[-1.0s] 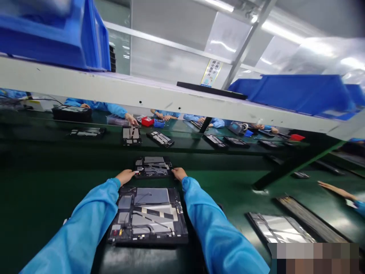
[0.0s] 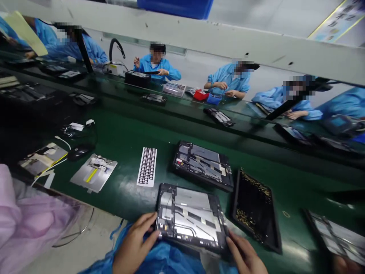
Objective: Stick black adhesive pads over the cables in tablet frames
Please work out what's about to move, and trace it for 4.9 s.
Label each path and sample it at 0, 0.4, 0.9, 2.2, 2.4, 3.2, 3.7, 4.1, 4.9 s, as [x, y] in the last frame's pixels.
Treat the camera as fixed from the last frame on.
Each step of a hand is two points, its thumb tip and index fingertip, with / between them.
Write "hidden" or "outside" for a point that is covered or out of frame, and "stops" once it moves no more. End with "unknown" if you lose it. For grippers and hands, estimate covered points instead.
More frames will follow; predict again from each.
black tablet frame with cables: [191, 218] [191, 206] stops
left hand: [155, 231]/[160, 217] [143, 177]/[150, 173] [146, 177]/[151, 172] [182, 232]/[184, 229] [181, 232]/[184, 230] [183, 231]/[185, 233] [184, 231]/[185, 232] [185, 231]/[185, 231] [140, 177]/[146, 173]
right hand: [226, 239]/[224, 230] [150, 188]/[149, 190] [155, 179]/[154, 181] [188, 234]/[185, 233] [187, 234]/[185, 233] [191, 235]/[189, 232] [192, 237]/[188, 233] [197, 246]/[191, 230] [144, 182]/[144, 182]

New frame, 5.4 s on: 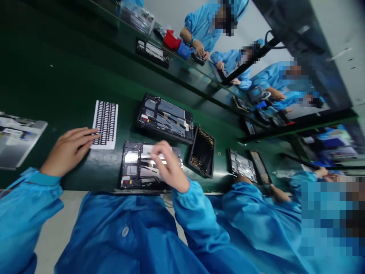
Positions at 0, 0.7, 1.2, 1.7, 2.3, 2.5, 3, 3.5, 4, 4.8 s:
left hand: [92, 144]/[98, 137] [169, 183]/[169, 184] [169, 183]/[168, 184] [170, 184]/[172, 186] stops
right hand: [150, 156]/[148, 160] [176, 185]/[173, 185] [176, 185]/[172, 184] [178, 186]/[177, 184] [178, 185]/[176, 183] [179, 186]/[176, 183] [180, 186]/[179, 182] [179, 184]/[177, 182] [178, 185]/[175, 183] [178, 187]/[175, 182]

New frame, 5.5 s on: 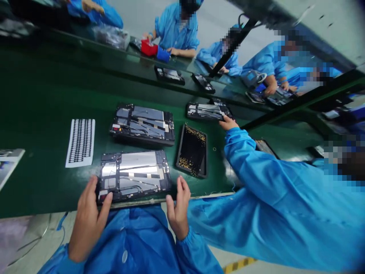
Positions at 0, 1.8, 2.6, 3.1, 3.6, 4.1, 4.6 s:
black tablet frame with cables: [134, 176] [139, 118] stops
black tablet frame with cables: [208, 111] [208, 111] [208, 111] [181, 104] [166, 101] [147, 92] [139, 109]
left hand: [111, 196]/[98, 176] [114, 148]/[99, 126] [62, 164]/[73, 154] [81, 110]/[93, 94] [128, 68]/[124, 80] [130, 85]/[127, 85] [49, 131]/[62, 119]
right hand: [167, 194]/[172, 178] [172, 128]/[173, 123] [67, 170]/[67, 169] [158, 72]/[153, 70] [185, 90]/[187, 92] [164, 92]/[165, 95] [183, 112]/[182, 118]

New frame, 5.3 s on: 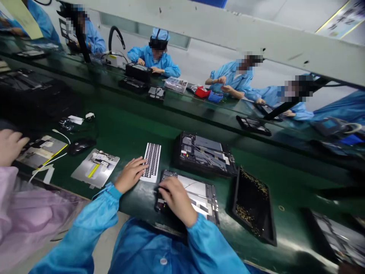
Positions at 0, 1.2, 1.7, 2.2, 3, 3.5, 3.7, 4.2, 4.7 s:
left hand: [144, 172]/[150, 168] [146, 171]/[151, 168] [146, 172]/[151, 169] [173, 208]/[176, 204] [178, 213]/[180, 209] [178, 212]/[180, 209] [177, 212]/[180, 210] [179, 214]/[182, 213] [179, 214]/[182, 214]
right hand: [162, 189]/[161, 188] [151, 183]/[150, 182] [148, 173]/[147, 177] [195, 220]/[192, 218] [185, 218]/[181, 215] [184, 218]/[179, 214] [185, 220]/[181, 215] [189, 220]/[186, 214] [189, 221]/[185, 214]

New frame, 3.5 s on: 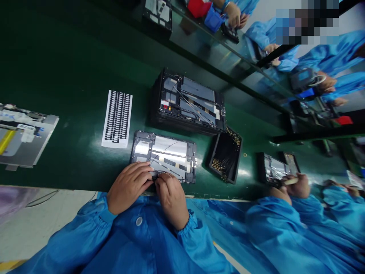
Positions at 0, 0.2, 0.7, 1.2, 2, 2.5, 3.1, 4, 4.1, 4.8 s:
left hand: [151, 180]/[154, 176] [150, 180]/[154, 177] [153, 181]/[156, 180] [152, 181]/[156, 181] [155, 181]/[155, 181] [149, 182]/[152, 181] [104, 143]/[111, 139] [181, 182]/[180, 180] stops
right hand: [158, 184]/[153, 181] [159, 186]/[155, 182] [164, 184]/[160, 180] [163, 185]/[159, 180] [164, 186]/[160, 179] [164, 190]/[156, 181] [114, 142]/[116, 144] [189, 186]/[186, 185] [187, 184]/[184, 184] [185, 183]/[180, 183]

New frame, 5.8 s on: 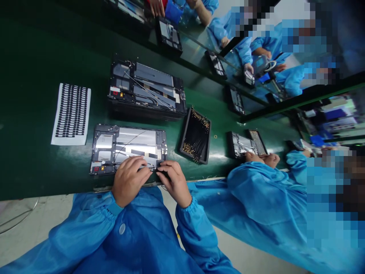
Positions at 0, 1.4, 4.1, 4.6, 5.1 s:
black tablet frame with cables: [243, 145] [243, 145] [147, 72] [141, 10] [127, 145]
left hand: [150, 172]/[148, 173] [141, 178]/[147, 174] [118, 18]/[113, 18] outside [37, 178]/[29, 144]
right hand: [159, 173]/[156, 170] [150, 183]/[155, 168] [169, 72]/[170, 75] [172, 29]/[173, 25] [186, 166]/[190, 141]

